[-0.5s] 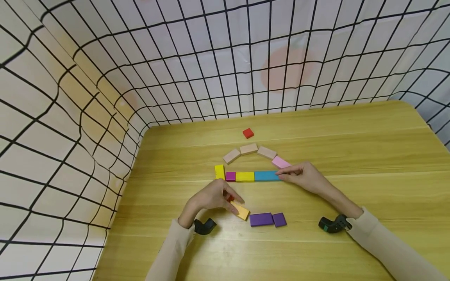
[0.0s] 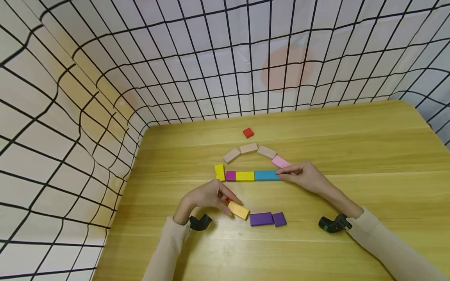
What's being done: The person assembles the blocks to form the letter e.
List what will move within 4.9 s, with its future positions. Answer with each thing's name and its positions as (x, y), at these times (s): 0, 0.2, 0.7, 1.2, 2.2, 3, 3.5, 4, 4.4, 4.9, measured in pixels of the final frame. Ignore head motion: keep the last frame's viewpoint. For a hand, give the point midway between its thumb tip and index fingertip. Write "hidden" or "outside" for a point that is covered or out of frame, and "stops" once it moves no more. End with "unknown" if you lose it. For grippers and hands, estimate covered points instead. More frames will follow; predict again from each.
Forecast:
left hand: (239, 209) (240, 211) (232, 193) (231, 195) (225, 193) (239, 213) (259, 215) (262, 224) (275, 221) (284, 223)

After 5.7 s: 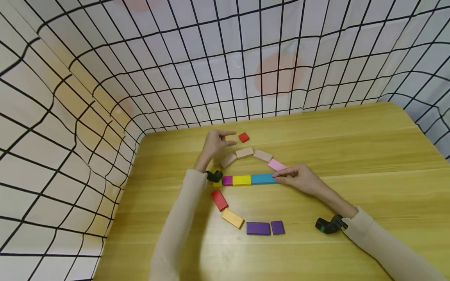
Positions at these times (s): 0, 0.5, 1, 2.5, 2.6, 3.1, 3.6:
red square block: (243, 137) (243, 137) (247, 138) (292, 218) (292, 220) (294, 225) (295, 226)
left hand: (239, 140) (245, 135) (249, 138) (294, 217) (294, 220) (295, 224) (297, 226)

